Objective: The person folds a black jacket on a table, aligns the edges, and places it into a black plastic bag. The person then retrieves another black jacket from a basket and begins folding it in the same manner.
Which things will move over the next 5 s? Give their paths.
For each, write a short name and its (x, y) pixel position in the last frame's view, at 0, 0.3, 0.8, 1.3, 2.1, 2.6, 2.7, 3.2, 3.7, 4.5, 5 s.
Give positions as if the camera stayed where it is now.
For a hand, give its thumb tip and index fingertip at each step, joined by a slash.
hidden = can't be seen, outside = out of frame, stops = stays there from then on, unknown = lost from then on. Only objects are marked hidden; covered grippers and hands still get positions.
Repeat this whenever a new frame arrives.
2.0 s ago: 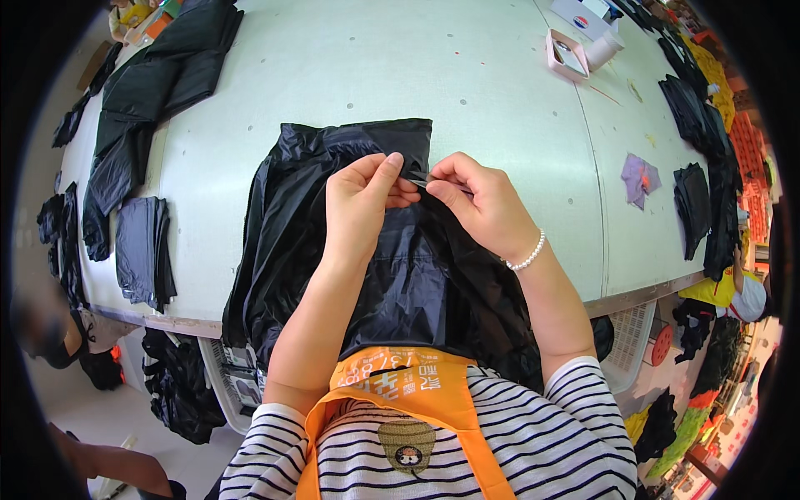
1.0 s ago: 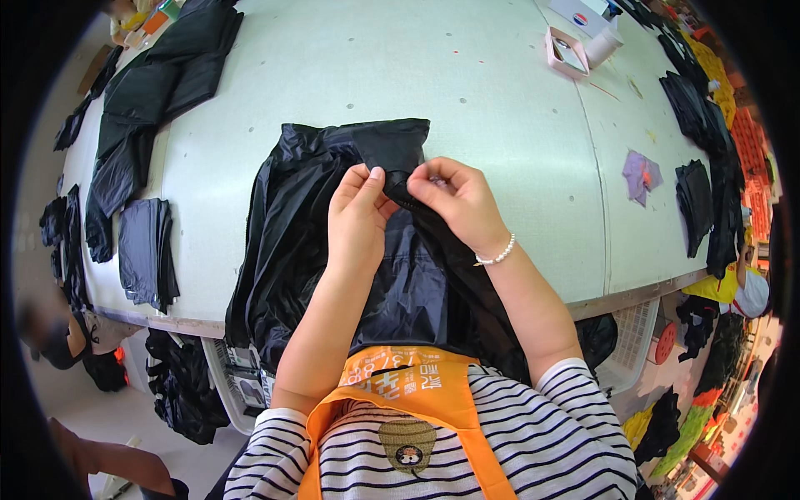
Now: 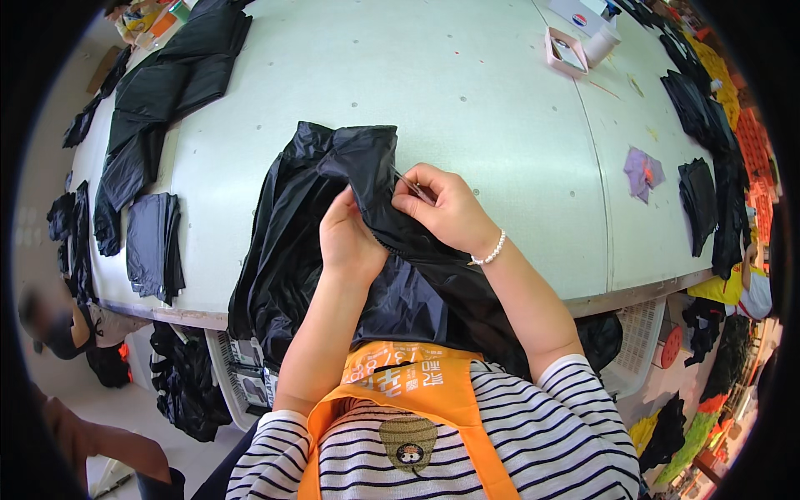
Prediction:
black jacket: (375, 260) (366, 258) (361, 262) (360, 262) (361, 261) (368, 261) (368, 261) (381, 272) (391, 294) (568, 405) (595, 465)
metal thread snips: (414, 189) (418, 167) (410, 210) (405, 208) (407, 209) (394, 198) (392, 198) (431, 211) (515, 314) hidden hidden
left hand: (351, 185)/(378, 169) (366, 189)/(372, 179) (361, 188)/(359, 182) (363, 185)/(364, 177) (364, 185)/(361, 170) (366, 187)/(364, 174) (368, 187)/(365, 174) (399, 208)/(392, 187) (492, 345)/(503, 315) outside outside
right hand: (397, 199)/(403, 200) (401, 175)/(408, 183) (415, 213)/(420, 212) (405, 215)/(419, 209) (412, 211)/(420, 210) (395, 207)/(409, 198) (393, 207)/(409, 198) (414, 215)/(408, 191) (505, 332)/(480, 316) (593, 407)/(599, 382) (676, 475)/(683, 465)

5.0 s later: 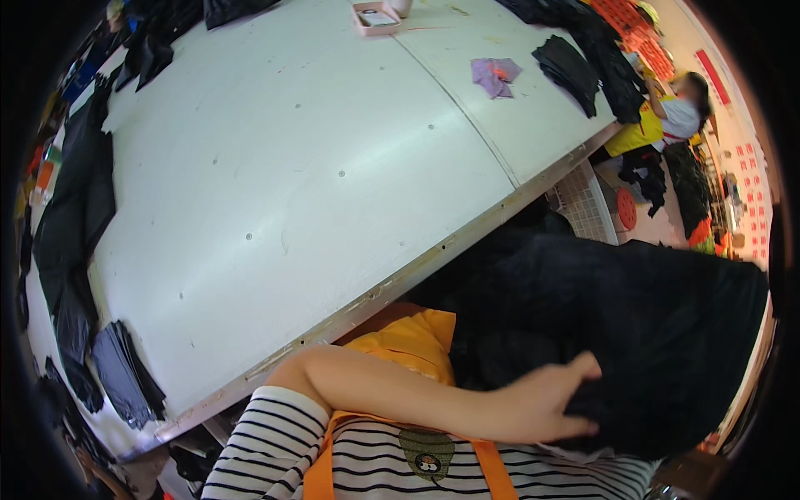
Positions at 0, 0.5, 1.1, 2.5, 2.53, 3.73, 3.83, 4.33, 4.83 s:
black jacket: (600, 331) (289, 167) (242, 232) (219, 243) (218, 241) (253, 225) (249, 225) (228, 234) (220, 244)
metal thread snips: hidden hidden hidden (234, 269) (235, 265) (335, 248) (319, 256) (226, 291) (272, 329)
left hand: (591, 423)/(598, 376) (47, 155)/(49, 141) (258, 312)/(229, 301) (201, 381)/(205, 356) (204, 380)/(211, 351) (202, 340)/(191, 343) (204, 332)/(197, 332) (236, 322)/(226, 315) (202, 349)/(189, 333)

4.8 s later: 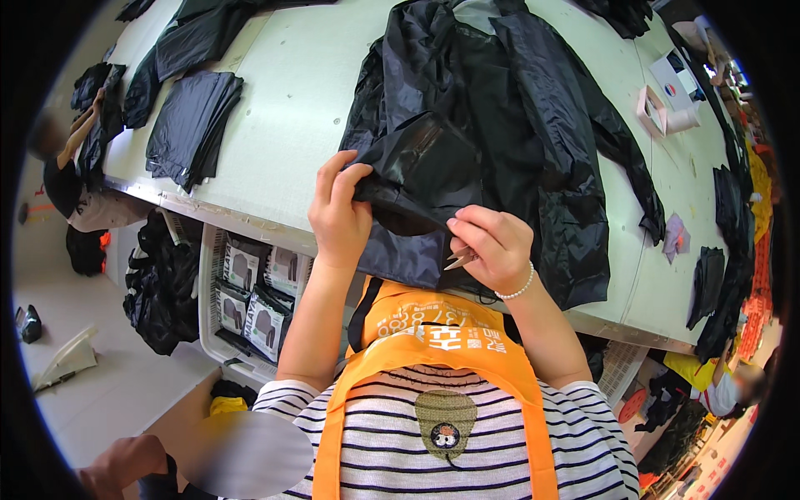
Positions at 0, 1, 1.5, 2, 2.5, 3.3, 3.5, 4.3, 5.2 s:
black jacket: (478, 144) (481, 135) (482, 141) (483, 148) (485, 149) (491, 154) (513, 162) (468, 179) (491, 152)
metal thread snips: (460, 259) (475, 144) (475, 182) (474, 230) (514, 239) (452, 226) (516, 215) (513, 294) hidden
left hand: (350, 193)/(364, 169) (386, 222)/(414, 167) (361, 153)/(358, 151) (362, 171)/(355, 163) (415, 215)/(417, 207) (422, 220)/(420, 218) (444, 268)/(457, 235) (372, 217)/(381, 184) (476, 256)/(463, 250)
right hand: (456, 231)/(455, 222) (444, 156)/(445, 156) (415, 187)/(431, 182) (430, 259)/(452, 239) (491, 223)/(503, 231) (456, 240)/(463, 225) (489, 228)/(510, 205) (514, 299)/(516, 286) (630, 247)/(628, 255)

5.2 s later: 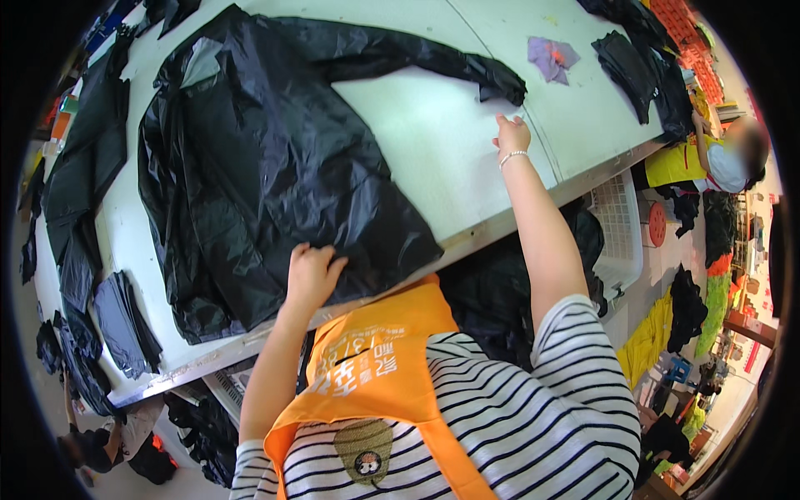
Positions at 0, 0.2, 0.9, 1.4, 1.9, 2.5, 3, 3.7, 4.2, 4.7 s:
black jacket: (275, 175) (269, 163) (264, 173) (256, 180) (251, 182) (249, 184) (250, 187) stops
metal thread snips: hidden hidden (425, 185) (405, 202) (428, 201) (405, 207) (406, 209) (396, 208) (425, 169) (412, 170)
left hand: (344, 261)/(331, 264) (347, 273)/(337, 270) (321, 179)/(328, 171) (333, 182)/(344, 191) (351, 205)/(341, 199) (363, 220)/(351, 211) (358, 239)/(346, 224) (352, 223)/(342, 211) (350, 237)/(343, 225) (342, 227)/(331, 216)
right hand: (500, 109)/(510, 116) (523, 85)/(521, 95) (384, 191)/(392, 159) (370, 206)/(383, 184) (392, 200)/(398, 185) (376, 229)/(367, 198) (377, 207)/(381, 208) (390, 215)/(398, 202) (393, 186)/(401, 185) (386, 171)/(393, 178)

